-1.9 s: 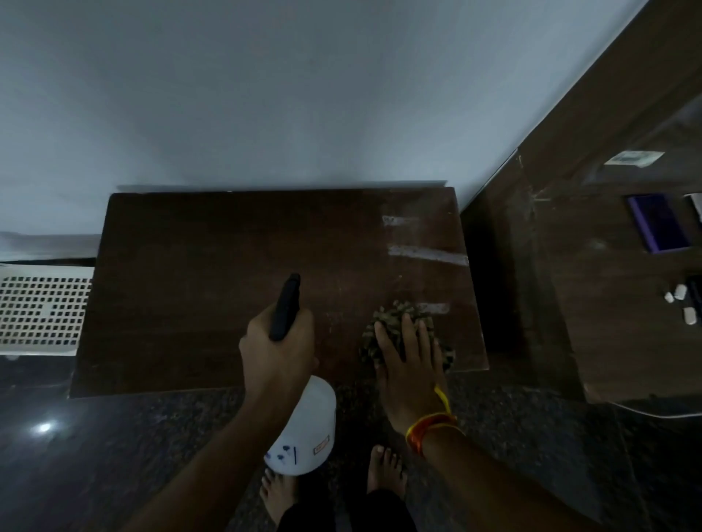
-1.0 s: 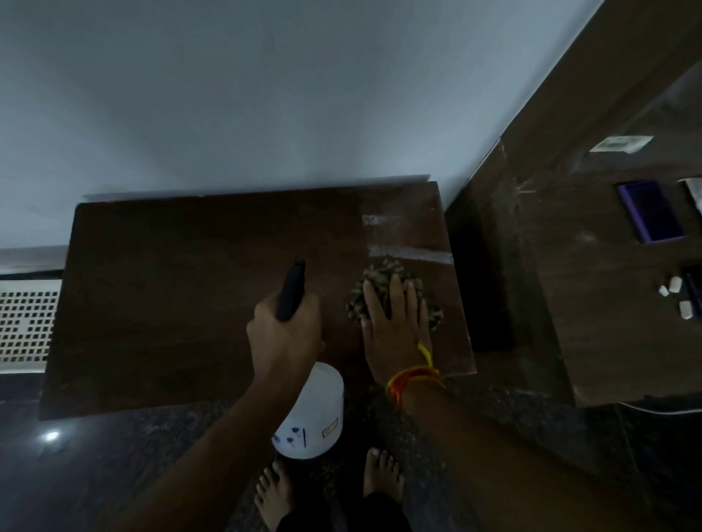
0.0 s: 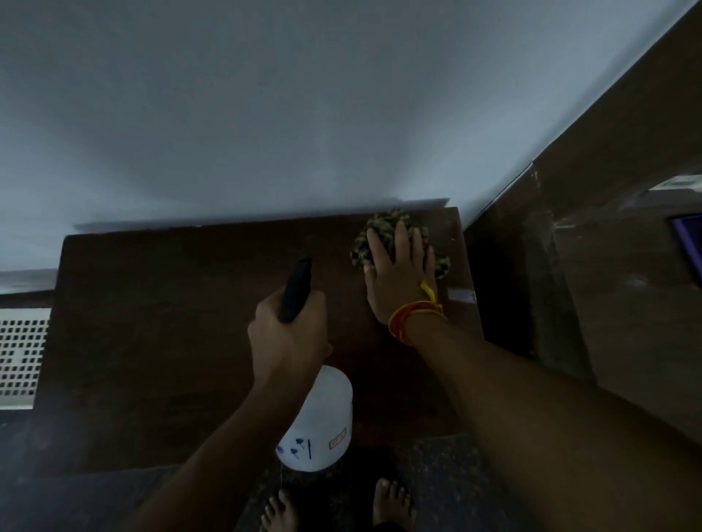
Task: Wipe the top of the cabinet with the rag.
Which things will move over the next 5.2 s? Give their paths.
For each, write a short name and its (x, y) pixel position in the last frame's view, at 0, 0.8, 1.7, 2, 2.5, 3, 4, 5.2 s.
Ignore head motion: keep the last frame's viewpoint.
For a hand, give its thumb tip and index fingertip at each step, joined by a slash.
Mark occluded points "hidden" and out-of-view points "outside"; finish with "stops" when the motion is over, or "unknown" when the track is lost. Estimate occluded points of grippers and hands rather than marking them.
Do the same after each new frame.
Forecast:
checkered rag: (395, 241) (391, 237) (434, 218) (440, 249) (443, 269) (460, 335) (462, 407) (423, 400)
white spray bottle with black nozzle: (310, 380) (316, 362) (325, 375) (339, 383) (352, 419) (342, 481) outside outside
left hand: (319, 297)/(323, 310) (322, 282)/(327, 290) (332, 292)/(336, 298) (348, 298)/(353, 304) (358, 327)/(359, 332) (349, 381)/(354, 397) (362, 453)/(357, 464) (278, 492)/outside
right hand: (369, 264)/(374, 227) (364, 263)/(368, 226) (419, 240)/(424, 207) (423, 276)/(428, 239) (429, 294)/(432, 258) (442, 364)/(445, 325) (436, 442)/(441, 396) (393, 423)/(403, 378)

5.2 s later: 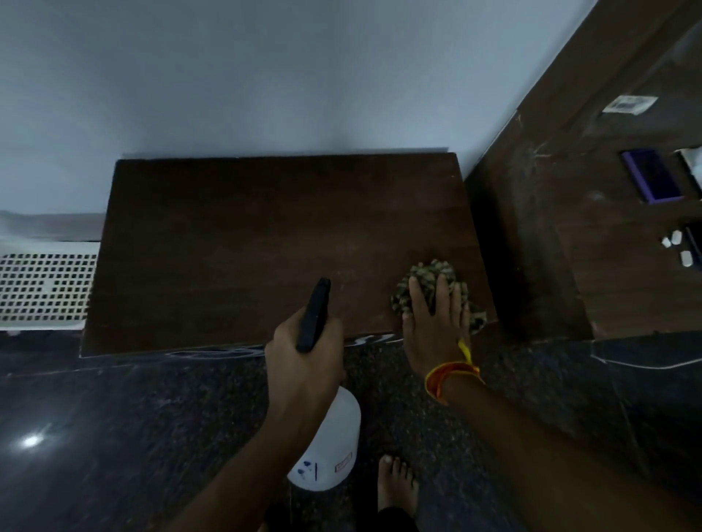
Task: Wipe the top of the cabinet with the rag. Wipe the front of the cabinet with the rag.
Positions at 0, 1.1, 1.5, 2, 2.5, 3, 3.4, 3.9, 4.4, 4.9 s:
checkered rag: (434, 292) (238, 305) (226, 297) (227, 306) (230, 310) (221, 314) (218, 312) (212, 322) (220, 343) (248, 366)
white spray bottle with black nozzle: (322, 399) (118, 450) (66, 477) (118, 506) (137, 514) (192, 500) (206, 468) (208, 448) (191, 462) (188, 469)
left hand: (333, 318)/(335, 345) (126, 361)/(138, 377) (75, 387)/(89, 401) (116, 424)/(130, 433) (132, 444)/(144, 450) (186, 447)/(193, 447) (198, 426)/(205, 425) (198, 415)/(205, 417) (178, 425)/(187, 434) (178, 439)/(182, 435)
right hand: (409, 313)/(417, 277) (211, 332)/(214, 291) (208, 320)/(205, 284) (208, 331)/(205, 297) (216, 331)/(209, 299) (214, 333)/(209, 302) (210, 329)/(208, 301) (216, 328)/(210, 302) (226, 357)/(214, 329) (250, 379)/(249, 358)

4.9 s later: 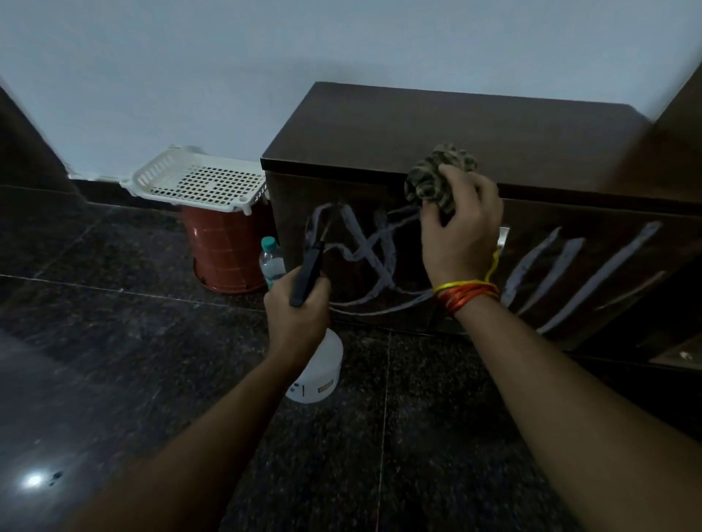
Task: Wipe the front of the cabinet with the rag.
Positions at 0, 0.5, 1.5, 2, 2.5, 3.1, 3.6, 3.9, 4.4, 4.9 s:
checkered rag: (439, 179) (468, 238) (472, 282) (443, 267) (400, 221) (388, 248) (370, 243) (361, 209) (337, 213) (322, 231)
white spray bottle with black nozzle: (311, 335) (329, 394) (296, 467) (328, 415) (322, 365) (321, 351) (297, 335) (295, 338) (285, 338) (269, 340)
left hand: (322, 275)/(315, 293) (346, 333)/(342, 352) (308, 397)/(306, 414) (338, 358)/(336, 375) (327, 322)/(330, 333) (327, 307)/(329, 319) (302, 295)/(308, 303) (294, 299)/(301, 304) (286, 298)/(292, 306) (272, 298)/(280, 308)
right hand: (434, 201)/(441, 171) (458, 261)/(473, 230) (459, 300)/(475, 274) (432, 283)/(449, 264) (392, 247)/(392, 222) (386, 269)/(380, 252) (367, 264)/(364, 246) (358, 229)/(358, 208) (338, 231)/(332, 214) (326, 247)/(317, 233)

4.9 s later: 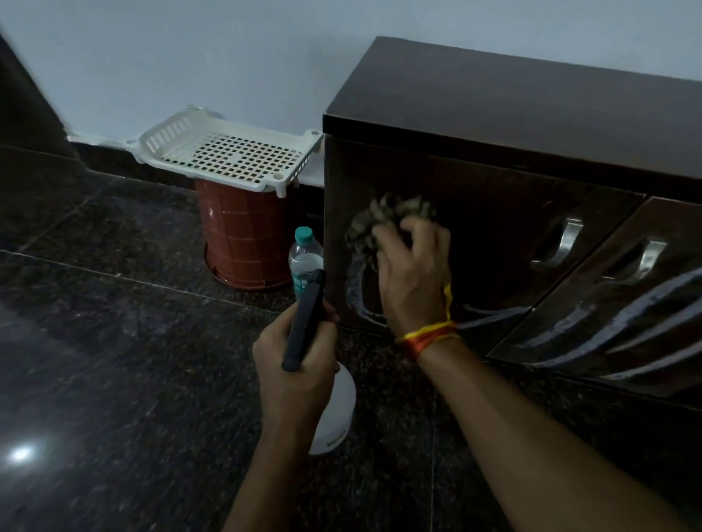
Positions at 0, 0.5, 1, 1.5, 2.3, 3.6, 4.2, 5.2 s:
checkered rag: (388, 226) (373, 225) (357, 238) (354, 272) (344, 284) (413, 328) (427, 306) (445, 295)
white spray bottle with black nozzle: (318, 377) (309, 385) (300, 387) (307, 394) (307, 400) (337, 401) (356, 400) (371, 397)
left hand: (327, 318)/(330, 329) (316, 328)/(326, 338) (311, 329)/(320, 335) (318, 336)/(325, 346) (313, 346)/(323, 354) (342, 341)/(353, 348) (363, 343)/(373, 348) (380, 341)/(388, 342)
right hand: (391, 248)/(382, 228) (377, 247)/(366, 230) (363, 256)/(351, 239) (350, 287)/(342, 279) (343, 303)/(332, 289) (419, 340)/(411, 335) (435, 321)/(424, 309) (449, 312)/(446, 293)

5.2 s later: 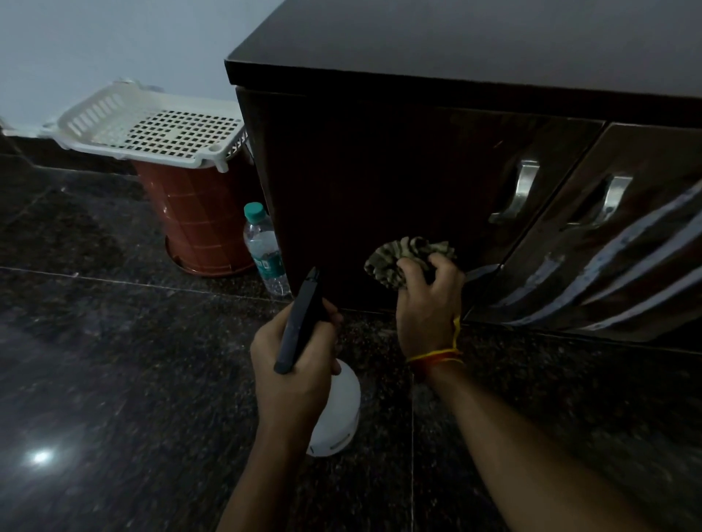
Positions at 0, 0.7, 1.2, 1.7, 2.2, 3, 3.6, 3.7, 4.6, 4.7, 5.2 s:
checkered rag: (408, 261) (395, 295) (354, 225) (328, 164) (305, 143) (279, 157) (289, 195) (285, 209) (355, 256) (345, 216) (395, 132)
white spray bottle with black nozzle: (320, 376) (294, 383) (250, 333) (227, 302) (223, 312) (201, 325) (202, 334) (209, 346) (250, 358) (262, 360) (286, 359)
left hand: (326, 317)/(338, 317) (299, 323)/(311, 330) (251, 276)/(268, 277) (220, 240)/(239, 244) (217, 247)/(238, 254) (196, 260)/(216, 256) (196, 270)/(217, 275) (209, 286)/(228, 290) (259, 292)/(270, 299) (259, 297)/(277, 296) (289, 288)/(305, 290)
right hand: (414, 278)/(408, 259) (386, 306)/(399, 297) (347, 229)/(371, 227) (335, 190)/(318, 168) (315, 174)/(290, 152) (293, 181)/(270, 159) (290, 222)/(276, 207) (287, 225)/(274, 211) (359, 278)/(345, 263) (353, 234)/(332, 218) (412, 155)/(387, 124)

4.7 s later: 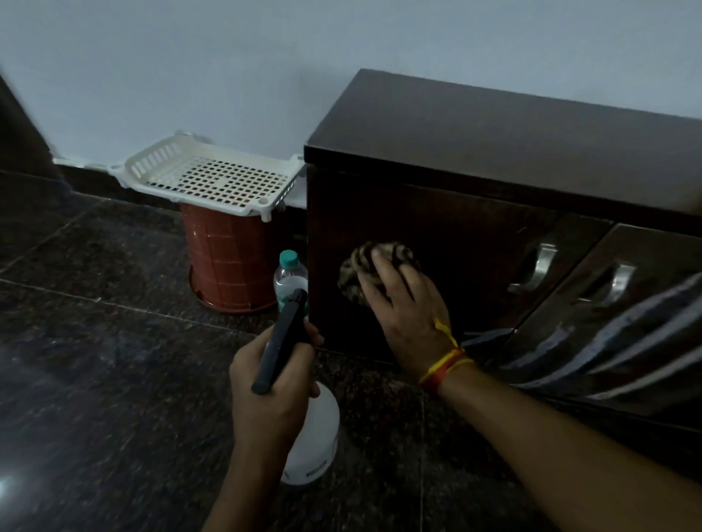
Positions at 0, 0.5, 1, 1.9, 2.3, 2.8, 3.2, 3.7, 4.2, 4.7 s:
checkered rag: (376, 271) (432, 210) (353, 186) (535, 221) (548, 258) (535, 273) (539, 268) (524, 296) (539, 278) (509, 319)
white spray bottle with black nozzle: (298, 400) (326, 401) (312, 393) (428, 400) (446, 405) (449, 403) (467, 401) (478, 400) (469, 399) (456, 403)
left hand: (299, 339)/(318, 340) (332, 335)/(346, 338) (320, 330)/(335, 335) (431, 337)/(446, 341) (450, 346)/(460, 344) (453, 346)/(463, 354) (472, 342)/(485, 346) (489, 343)/(494, 354) (476, 344)/(486, 351) (472, 352)/(470, 354)
right hand: (382, 288)/(364, 272) (445, 230)/(426, 204) (356, 207)/(333, 179) (551, 253)/(551, 201) (526, 282)/(560, 248) (521, 296)/(544, 273) (528, 290)/(550, 267) (516, 315)/(543, 289) (543, 299)/(559, 265) (505, 337)/(516, 314)

